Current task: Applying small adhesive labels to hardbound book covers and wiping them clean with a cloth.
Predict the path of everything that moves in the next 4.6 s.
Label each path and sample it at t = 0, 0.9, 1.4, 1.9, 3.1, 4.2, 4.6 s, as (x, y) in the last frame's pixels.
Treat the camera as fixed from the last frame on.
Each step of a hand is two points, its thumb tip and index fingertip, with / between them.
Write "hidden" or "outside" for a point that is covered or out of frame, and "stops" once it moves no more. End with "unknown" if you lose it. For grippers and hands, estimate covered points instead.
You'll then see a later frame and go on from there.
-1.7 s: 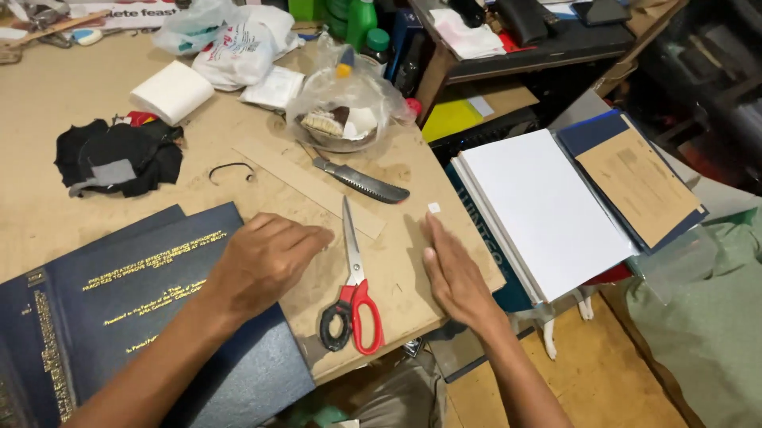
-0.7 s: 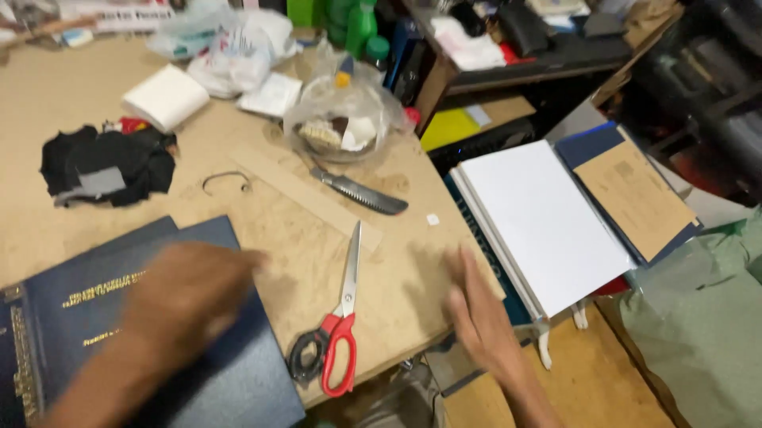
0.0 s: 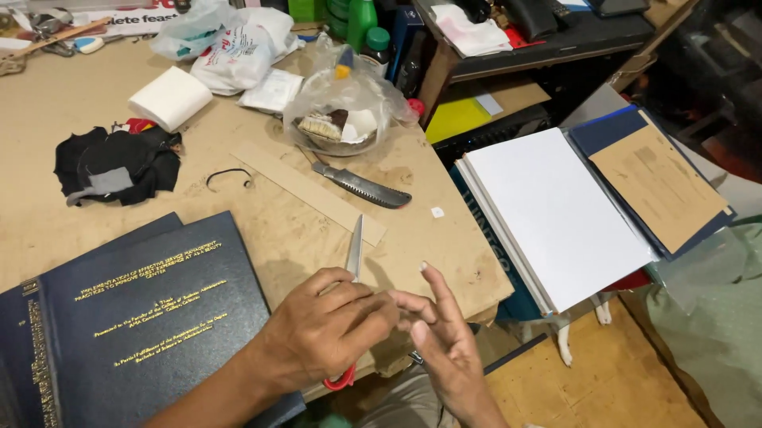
thin navy adhesive label strip: hidden hidden (422, 247) (430, 267) (430, 254) stops
left hand: (385, 310)/(390, 306) (428, 309)/(427, 303) (388, 252)/(412, 241) (401, 263)/(417, 243) (433, 276)/(420, 242) (409, 268)/(421, 243) (429, 271)/(421, 241)
right hand: (414, 328)/(428, 267) (444, 322)/(461, 295) (435, 261)/(457, 227) (444, 278)/(450, 252) (446, 253)/(425, 249) (454, 267)/(430, 267) (465, 259)/(439, 252)

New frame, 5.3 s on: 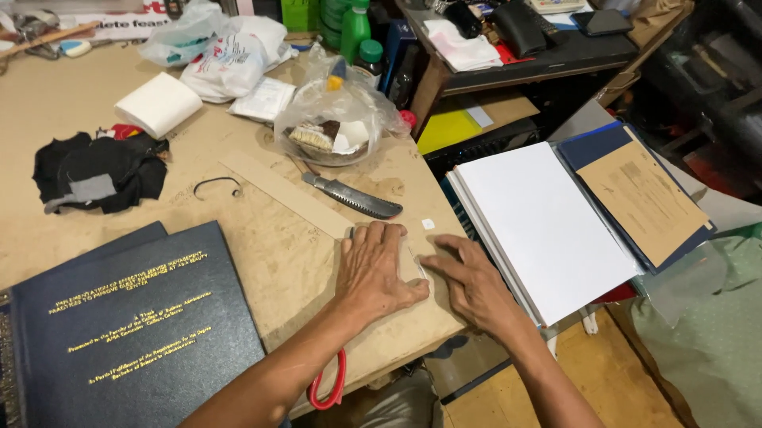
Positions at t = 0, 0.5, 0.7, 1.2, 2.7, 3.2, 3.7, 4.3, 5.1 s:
left hand: (423, 288)/(402, 236) (422, 288)/(402, 234) (422, 288)/(402, 235) (423, 288)/(402, 234) (413, 324)/(414, 299) (407, 306)/(426, 294) (411, 285)/(427, 279) (419, 302)/(418, 302) (404, 272)/(414, 257)
right hand: (443, 265)/(416, 262) (441, 252)/(413, 243) (441, 266)/(412, 265) (441, 272)/(413, 261) (469, 246)/(458, 216) (475, 254)/(462, 219) (478, 244)/(467, 215) (476, 244)/(469, 217) (427, 289)/(434, 236)

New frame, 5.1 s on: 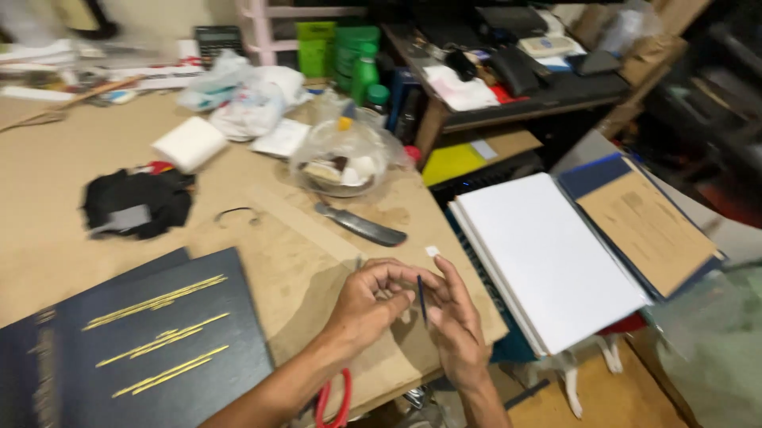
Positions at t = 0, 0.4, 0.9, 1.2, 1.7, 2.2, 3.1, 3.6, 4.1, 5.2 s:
thin navy adhesive label strip: (421, 298) (332, 335) (263, 408) (234, 409) (179, 424) (171, 426) (172, 422) (174, 419) (178, 419) (189, 413)
navy hardbound book cover with gold lettering: (164, 351) (164, 351) (164, 351) (170, 417) outside (168, 418) stops
left hand: (407, 296)/(416, 281) (315, 359)/(317, 334) outside outside outside outside outside outside outside outside
right hand: (428, 310)/(435, 261) (346, 350)/(356, 306) (258, 406)/(267, 358) (229, 407)/(239, 359) (173, 425)/(177, 379) outside/(157, 388) outside/(152, 384) (158, 426)/(156, 383) (159, 427)/(162, 384) (187, 410)/(198, 365)

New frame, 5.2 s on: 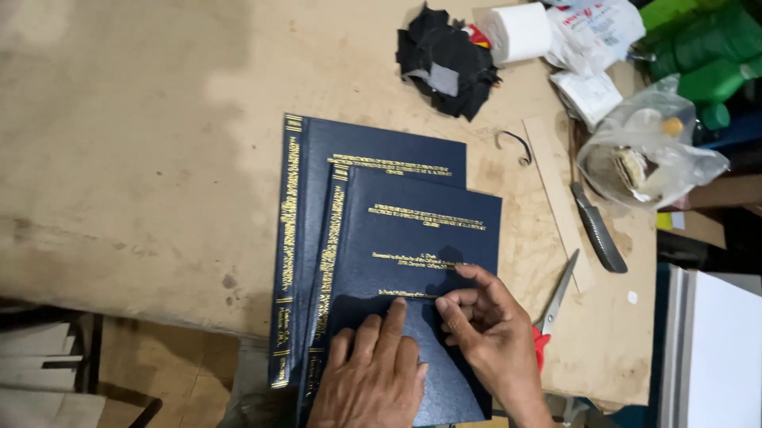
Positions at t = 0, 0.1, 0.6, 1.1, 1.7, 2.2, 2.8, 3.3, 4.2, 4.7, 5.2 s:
left hand: (424, 369)/(405, 350) (423, 371)/(404, 352) (424, 370)/(404, 347) (424, 369)/(404, 354) (415, 360)/(392, 343) (420, 366)/(402, 357) (422, 364)/(392, 360) (418, 364)/(387, 361) (454, 364)/(434, 350) (450, 373)/(434, 360) (404, 356)/(376, 357)
right hand: (439, 305)/(453, 269) (446, 304)/(455, 270) (449, 301)/(458, 269) (447, 301)/(460, 268) (447, 303)/(460, 269) (448, 301)/(461, 266) (449, 302)/(462, 267) (449, 301)/(462, 267) (493, 305)/(498, 272) (515, 331)/(526, 308) (431, 379)/(438, 341)

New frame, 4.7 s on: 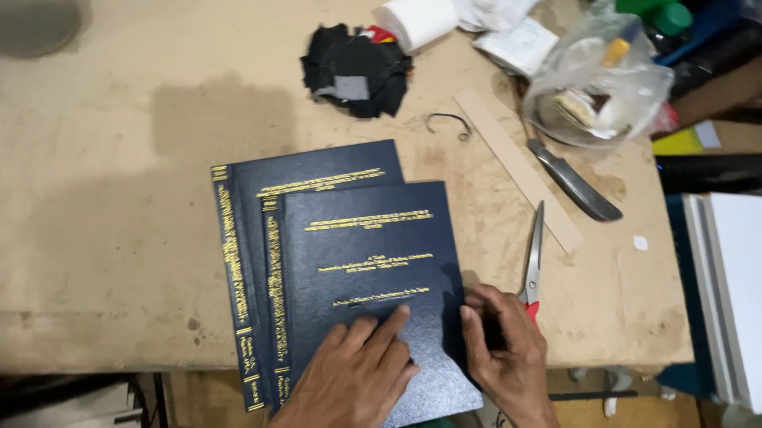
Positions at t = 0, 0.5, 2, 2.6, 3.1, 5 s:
navy hardbound book cover with gold lettering: (373, 301) (371, 298) (368, 297) (368, 297) (368, 297) (366, 277)
black cloth rag with grey and red patches: (356, 70) (356, 70) (356, 70) (356, 70) (356, 70) (336, 61)
left hand: (413, 368)/(393, 359) (359, 360)/(329, 367) (342, 356)/(317, 366) (388, 382)/(370, 370) (379, 377)/(354, 365) (366, 404)/(376, 366)
right hand: (466, 313)/(474, 287) (399, 377)/(402, 339) (384, 397)/(410, 310) (403, 379)/(413, 300) (394, 370)/(408, 298) (337, 67)/(352, 75)

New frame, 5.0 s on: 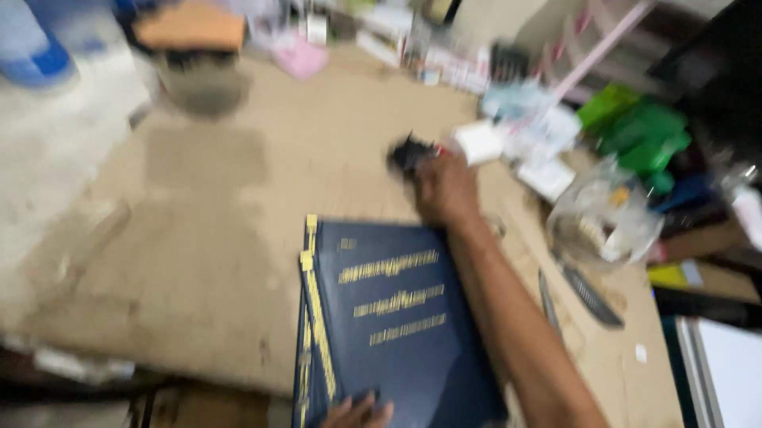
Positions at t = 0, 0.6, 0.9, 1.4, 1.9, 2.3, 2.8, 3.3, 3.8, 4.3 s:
navy hardbound book cover with gold lettering: (402, 339) (397, 337) (393, 339) (391, 334) (391, 334) (394, 331) (378, 348) stops
black cloth rag with grey and red patches: (417, 160) (512, 309) (425, 336) (466, 318) (439, 320) (500, 322) (486, 358) stops
left hand: outside (387, 391)/(385, 378) (387, 387)/(380, 381) (385, 388)/(377, 382) (386, 390)/(362, 378) (393, 388)/(384, 388) (422, 392)/(407, 410) (428, 404)/(414, 403) (421, 416)/(405, 409) (424, 414)/(408, 398)
right hand: (424, 167)/(431, 173) (512, 323)/(510, 308) (431, 363)/(416, 333) (467, 333)/(456, 310) (433, 351)/(418, 322) (493, 337)/(492, 317) (476, 374)/(472, 355) stops

